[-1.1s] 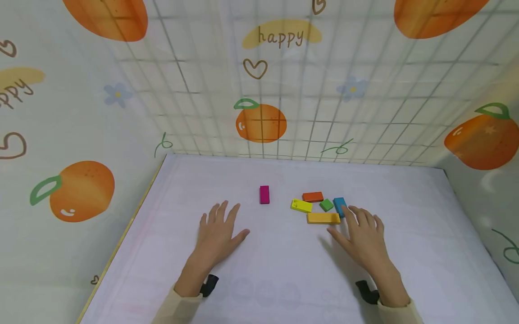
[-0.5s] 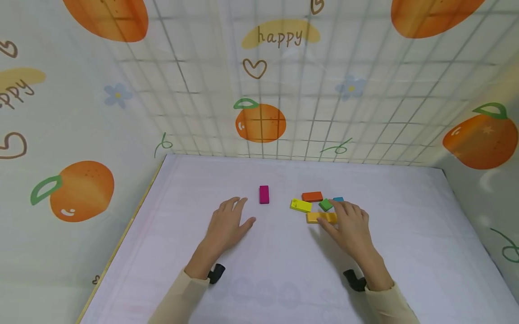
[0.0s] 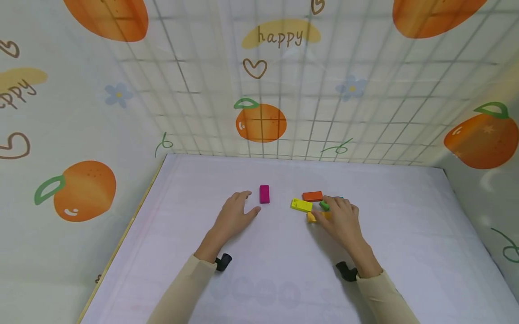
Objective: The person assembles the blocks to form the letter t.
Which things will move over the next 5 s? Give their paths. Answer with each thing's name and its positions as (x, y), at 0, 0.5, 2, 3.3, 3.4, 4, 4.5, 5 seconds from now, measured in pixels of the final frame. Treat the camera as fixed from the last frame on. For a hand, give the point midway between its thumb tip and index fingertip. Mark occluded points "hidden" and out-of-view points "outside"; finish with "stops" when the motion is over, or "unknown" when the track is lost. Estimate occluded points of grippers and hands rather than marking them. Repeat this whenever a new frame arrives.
magenta block: (264, 194) (264, 194) (264, 192) (264, 196) (264, 198) (263, 212) (256, 215) (251, 216)
left hand: (254, 201) (260, 194) (263, 196) (261, 199) (260, 201) (258, 213) (253, 215) (248, 216)
right hand: (315, 206) (307, 206) (302, 207) (304, 209) (304, 209) (306, 214) (302, 217) (297, 216)

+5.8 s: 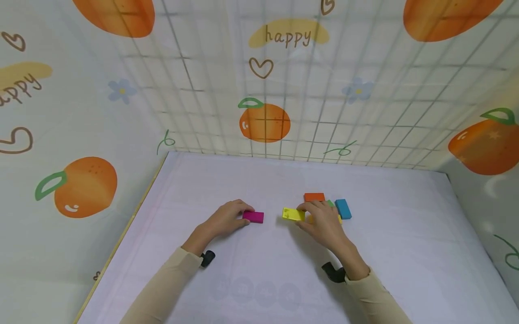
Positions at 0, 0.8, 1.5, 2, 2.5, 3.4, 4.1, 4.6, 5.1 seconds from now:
bright yellow block: (294, 215) (281, 215) (274, 218) stops
right hand: (295, 218) (283, 217) (276, 220) (274, 220) (274, 221) (288, 214) (312, 211) (328, 212) (340, 209)

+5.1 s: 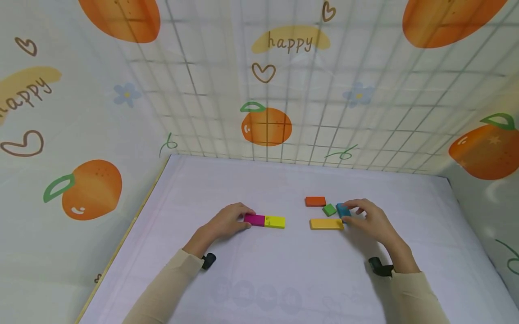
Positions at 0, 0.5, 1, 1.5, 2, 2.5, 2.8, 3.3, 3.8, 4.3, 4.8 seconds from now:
blue block: (343, 212) (343, 212) (345, 212) (344, 212) (344, 212) (345, 211) (344, 209) (332, 208) (315, 209) (301, 208) (288, 206)
right hand: (341, 212) (343, 209) (342, 211) (342, 212) (342, 213) (343, 211) (342, 209) (330, 209) (313, 210) (300, 208) (286, 207)

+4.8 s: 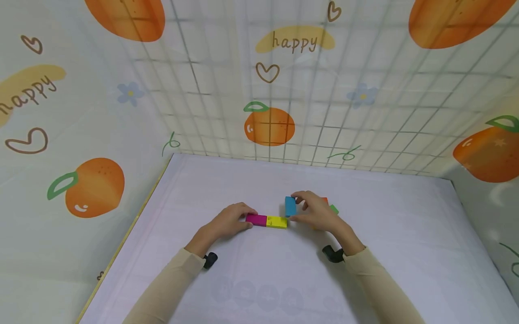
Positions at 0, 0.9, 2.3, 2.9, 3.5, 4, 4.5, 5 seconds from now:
blue block: (290, 206) (274, 205) (267, 207) stops
right hand: (288, 207) (272, 206) (266, 207) (266, 206) (282, 206) (297, 212) (310, 219) (332, 221)

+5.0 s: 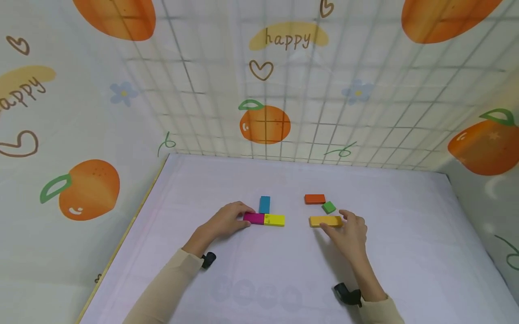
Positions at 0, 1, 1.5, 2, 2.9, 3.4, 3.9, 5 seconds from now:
long yellow-orange block: (325, 221) (321, 218) (321, 220) (327, 220) (325, 220) (315, 224) (296, 226) (275, 230)
right hand: (329, 218) (318, 218) (320, 218) (328, 221) (324, 221) (312, 226) (294, 228) (272, 233)

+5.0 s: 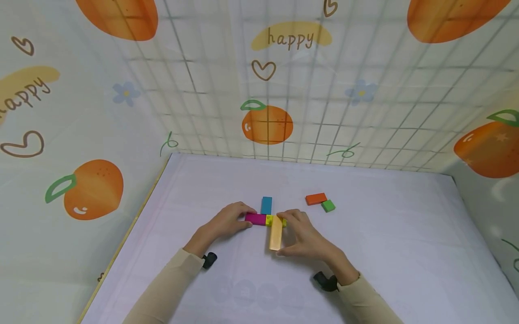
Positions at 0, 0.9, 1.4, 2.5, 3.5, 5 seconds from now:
long yellow-orange block: (276, 233) (267, 236) (265, 240) stops
right hand: (274, 234) (265, 237) (263, 240) (262, 241) (262, 236) (305, 214)

